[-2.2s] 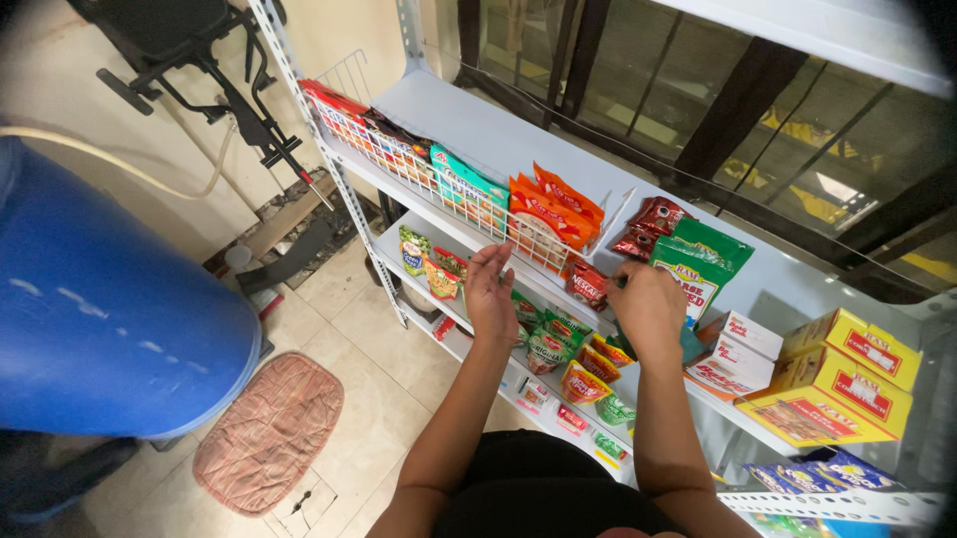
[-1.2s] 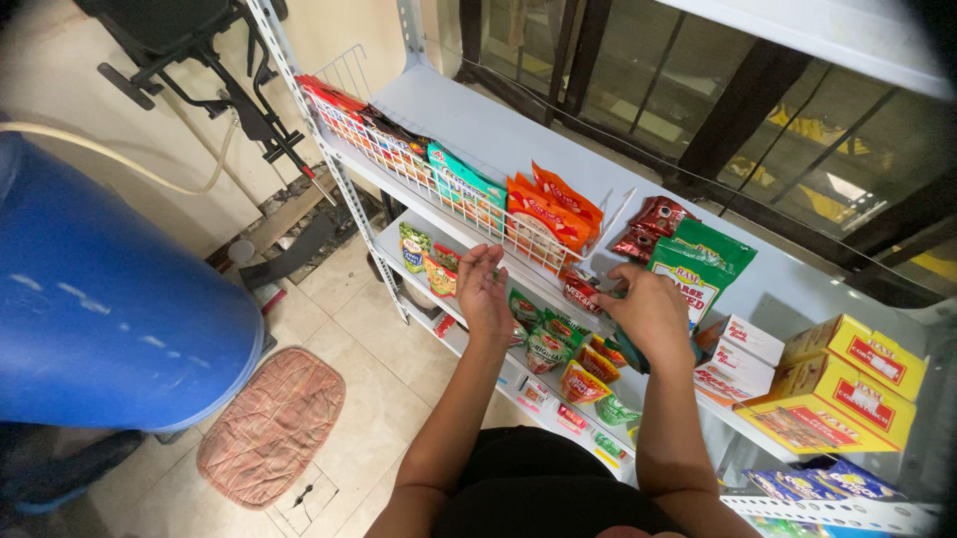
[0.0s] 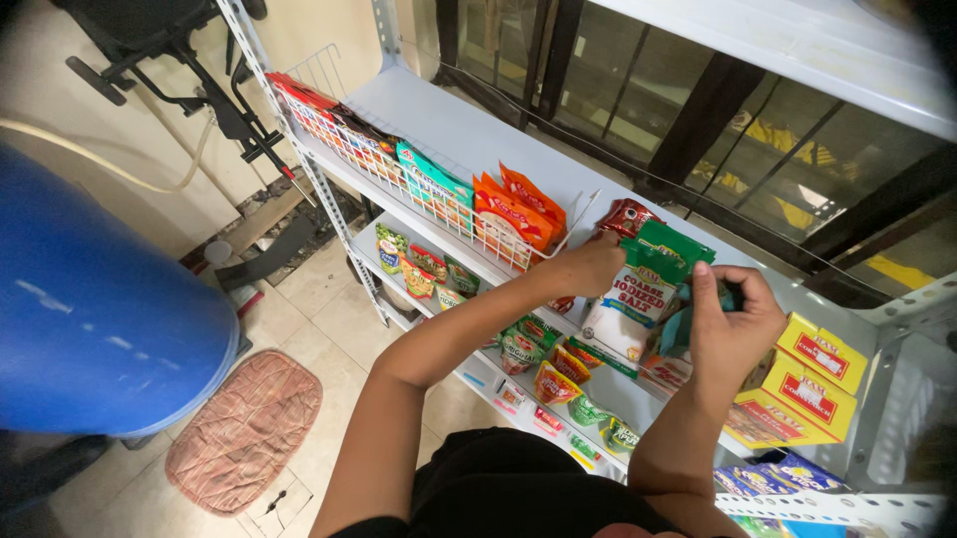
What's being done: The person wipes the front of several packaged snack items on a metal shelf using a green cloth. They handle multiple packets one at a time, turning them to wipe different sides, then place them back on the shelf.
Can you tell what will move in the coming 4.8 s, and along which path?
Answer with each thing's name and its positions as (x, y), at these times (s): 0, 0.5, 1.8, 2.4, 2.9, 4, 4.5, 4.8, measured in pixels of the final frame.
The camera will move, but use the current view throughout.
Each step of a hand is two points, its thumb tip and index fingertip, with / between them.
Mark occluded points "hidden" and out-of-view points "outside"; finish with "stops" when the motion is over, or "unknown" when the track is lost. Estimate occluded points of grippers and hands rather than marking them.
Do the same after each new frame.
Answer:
green cloth: (680, 329) (683, 334) (635, 436) (634, 436) (639, 440) (600, 365) (554, 267) (475, 252)
red Nescafe packet: (607, 235) (607, 235) (607, 235) (607, 235) hidden (584, 207) (492, 247) (444, 259)
left hand: (601, 275)/(612, 269) (616, 268)/(624, 247) (585, 356)/(670, 286) (605, 339)/(693, 273) (615, 258)/(622, 237) (565, 208)/(574, 178) (482, 244)/(488, 216) (450, 249)/(464, 228)
right hand: (702, 264)/(711, 275) (707, 270)/(714, 281) (580, 398)/(576, 363) (581, 398)/(575, 360) (583, 398)/(584, 359) (575, 336)/(587, 300) (541, 264)/(584, 246) (466, 269)/(468, 252)

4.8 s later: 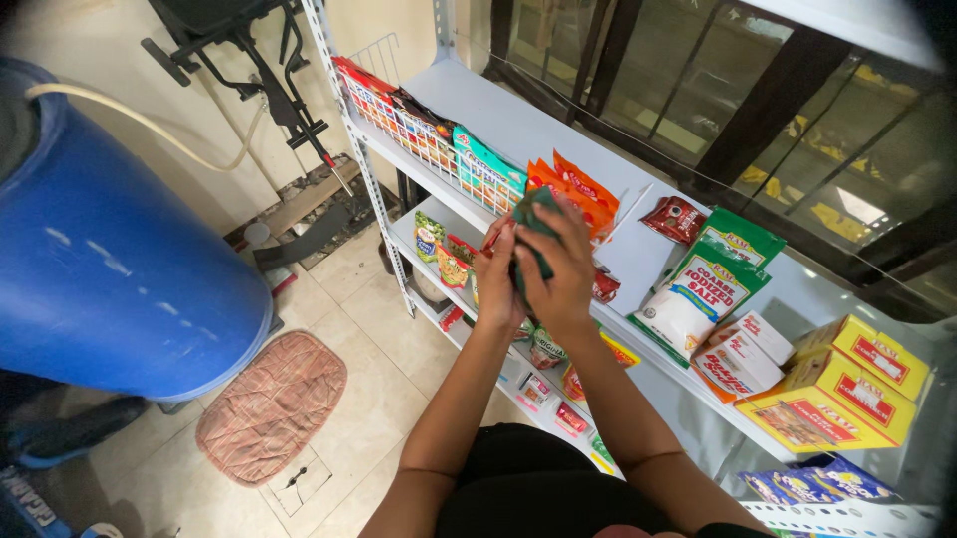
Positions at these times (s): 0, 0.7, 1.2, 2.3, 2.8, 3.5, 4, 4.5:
green cloth: (534, 232) (473, 232) (481, 219) (476, 234) (451, 237) (483, 236) (531, 265) (489, 300)
red Nescafe packet: (498, 239) (446, 233) (458, 224) (465, 241) (460, 215) (468, 241) (484, 246) (471, 243)
left hand: (505, 229)/(518, 211) (448, 223)/(462, 199) (446, 223)/(459, 198) (439, 232)/(457, 210) (417, 232)/(438, 206) (437, 236)/(459, 213) (451, 233)/(472, 211) (433, 223)/(462, 193)
right hand: (523, 248)/(527, 231) (476, 252)/(465, 220) (483, 214)/(476, 182) (483, 225)/(472, 199) (454, 272)/(439, 251) (489, 230)/(479, 206) (504, 244)/(513, 223) (491, 295)/(479, 284)

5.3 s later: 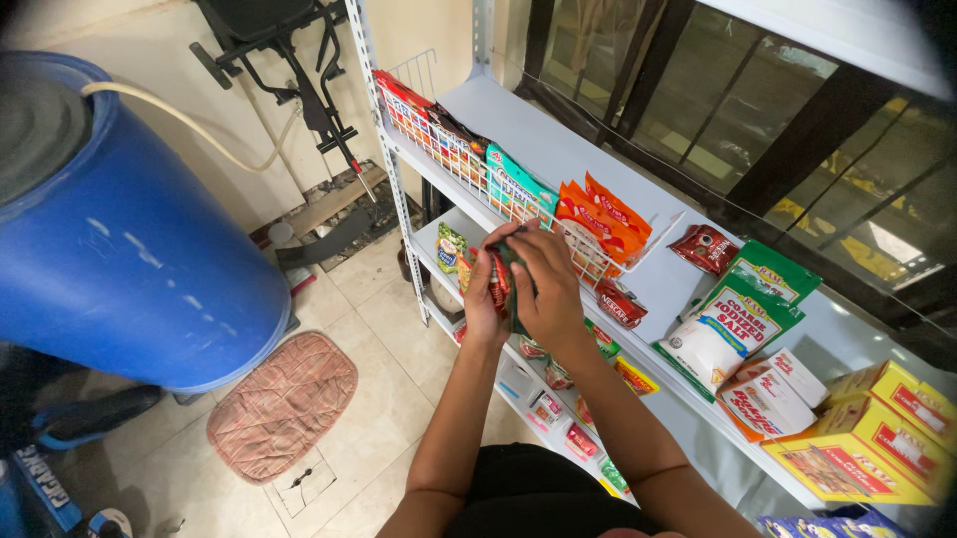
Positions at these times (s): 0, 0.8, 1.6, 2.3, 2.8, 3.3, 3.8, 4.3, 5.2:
green cloth: (511, 284) (465, 291) (482, 261) (419, 267) (445, 247) (476, 263) (460, 238) (454, 275) (492, 261)
red Nescafe packet: (498, 278) (482, 249) (466, 258) (424, 235) (423, 230) (444, 233) (442, 224) (447, 249) (476, 283)
left hand: (478, 249)/(513, 226) (440, 246)/(476, 210) (437, 244)/(463, 209) (381, 233)/(415, 198) (389, 222)/(422, 199) (418, 220)/(446, 212) (406, 222)/(442, 195) (431, 240)/(452, 213) (460, 266)/(482, 241)
right hand: (518, 264)/(513, 239) (471, 319)/(456, 301) (480, 225)/(472, 203) (424, 304)/(407, 287) (449, 260)/(438, 251) (474, 222)/(476, 219) (466, 228)/(472, 191) (463, 251)/(452, 218) (497, 297)/(479, 279)

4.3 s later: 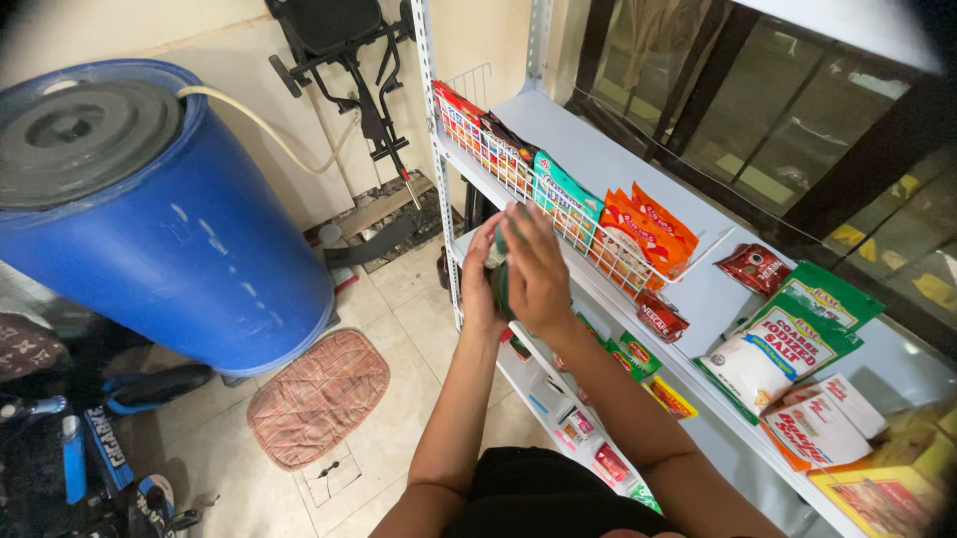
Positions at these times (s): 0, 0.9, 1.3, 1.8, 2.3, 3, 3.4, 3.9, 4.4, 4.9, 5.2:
green cloth: (502, 273) (541, 263) (607, 279) (592, 303) (596, 279) (590, 297) (621, 277) (622, 314) (624, 284) (625, 330) (601, 301)
red Nescafe packet: (496, 250) (521, 285) (582, 290) (609, 277) (564, 303) (579, 274) (582, 302) (592, 303) (591, 304) (590, 292) (568, 285)
left hand: (482, 240)/(503, 216) (508, 267)/(530, 245) (569, 289)/(580, 263) (558, 286)/(584, 258) (546, 288)/(569, 265) (568, 286)/(574, 251) (614, 312)/(589, 258) (626, 336)/(605, 264) (622, 319)/(604, 262) (568, 299)/(589, 257) (577, 291)/(586, 257)
right hand: (513, 252)/(505, 219) (542, 298)/(527, 279) (619, 263)/(611, 240) (584, 343)/(571, 325) (598, 311)/(583, 288) (592, 320)/(588, 303) (616, 308)/(602, 292) (616, 331)/(601, 320) (616, 318)/(605, 303) (624, 318)/(620, 308) (591, 329)/(598, 304)

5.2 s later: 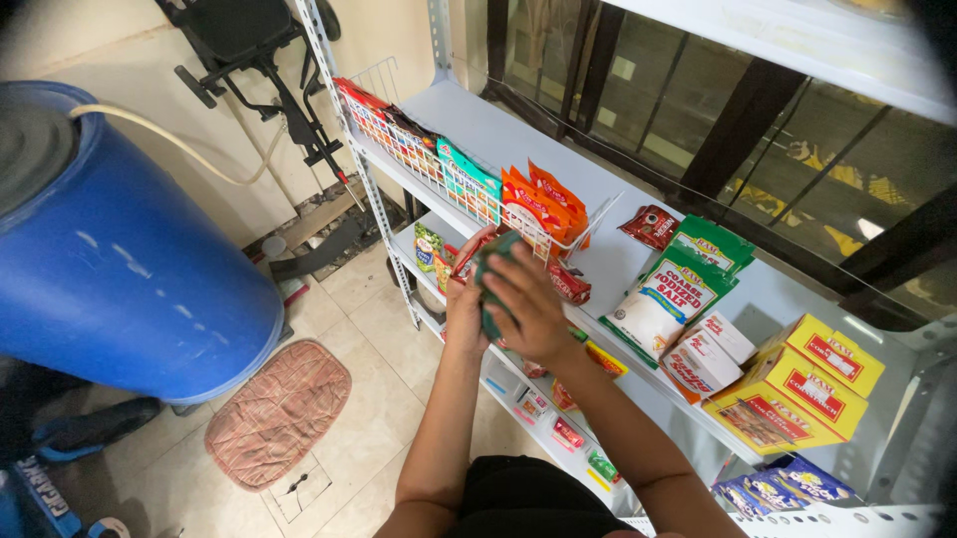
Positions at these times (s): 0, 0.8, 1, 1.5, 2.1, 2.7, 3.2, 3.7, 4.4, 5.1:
green cloth: (495, 269) (495, 260) (495, 256) (502, 259) (498, 257) (541, 278) (557, 285) (532, 295) (506, 269) (514, 326)
red Nescafe packet: (471, 260) (475, 253) (479, 249) (479, 260) (480, 250) (499, 267) (517, 263) (495, 277) (489, 293) (482, 282)
left hand: (476, 263)/(487, 233) (465, 263)/(486, 235) (462, 260)/(485, 237) (473, 266)/(489, 239) (467, 264)/(487, 233) (467, 269)/(496, 238) (517, 271)/(512, 246) (473, 252)/(488, 249) (476, 255)/(488, 256) (459, 250)/(481, 250)
right hand: (490, 297)/(491, 272) (490, 288)/(486, 256) (488, 293)/(481, 265) (511, 254)/(508, 220) (496, 289)/(492, 263) (526, 248)/(528, 239) (539, 252)/(542, 240) (513, 282)/(519, 257) (501, 308)/(495, 281) (503, 320)/(496, 306)

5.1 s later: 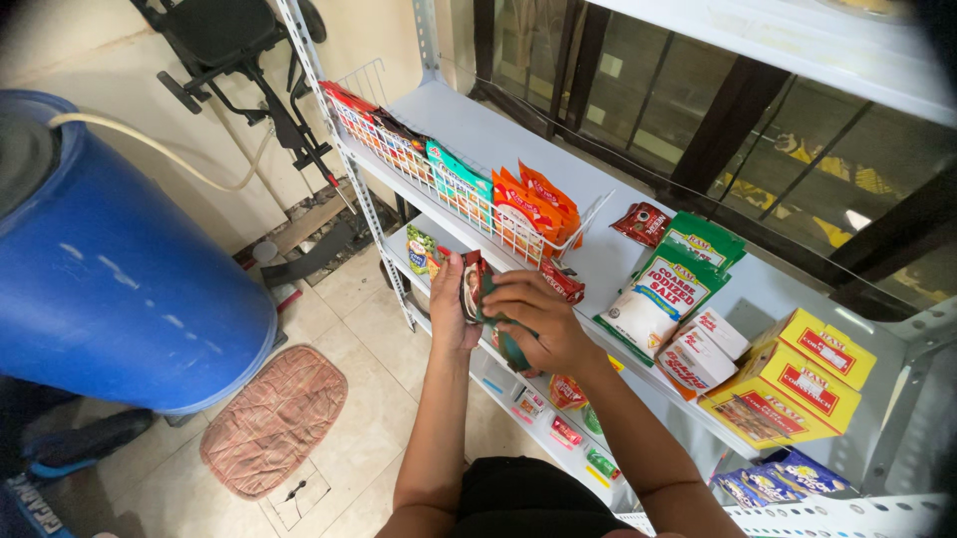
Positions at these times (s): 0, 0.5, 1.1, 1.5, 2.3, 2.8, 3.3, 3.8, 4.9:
green cloth: (508, 332) (509, 282) (509, 275) (510, 282) (525, 326) (520, 304) (530, 347) (526, 354) (484, 314)
red Nescafe packet: (476, 287) (478, 289) (485, 293) (486, 294) (491, 299) (488, 297) (485, 297) (491, 297) (482, 274)
left hand: (451, 255)/(473, 254) (454, 256)/(475, 256) (463, 257)/(481, 255) (461, 257)/(483, 255) (470, 257)/(487, 258) (463, 256)/(481, 258) (459, 260)/(477, 263) (470, 269)/(474, 276) (464, 272)/(479, 274)
right hand: (497, 326)/(490, 312) (497, 311)/(483, 287) (501, 304)/(491, 286) (502, 289)/(499, 272) (508, 320)/(508, 309) (499, 305)/(494, 290) (506, 327)/(506, 315) (495, 330)/(503, 309) (479, 325)/(480, 295)

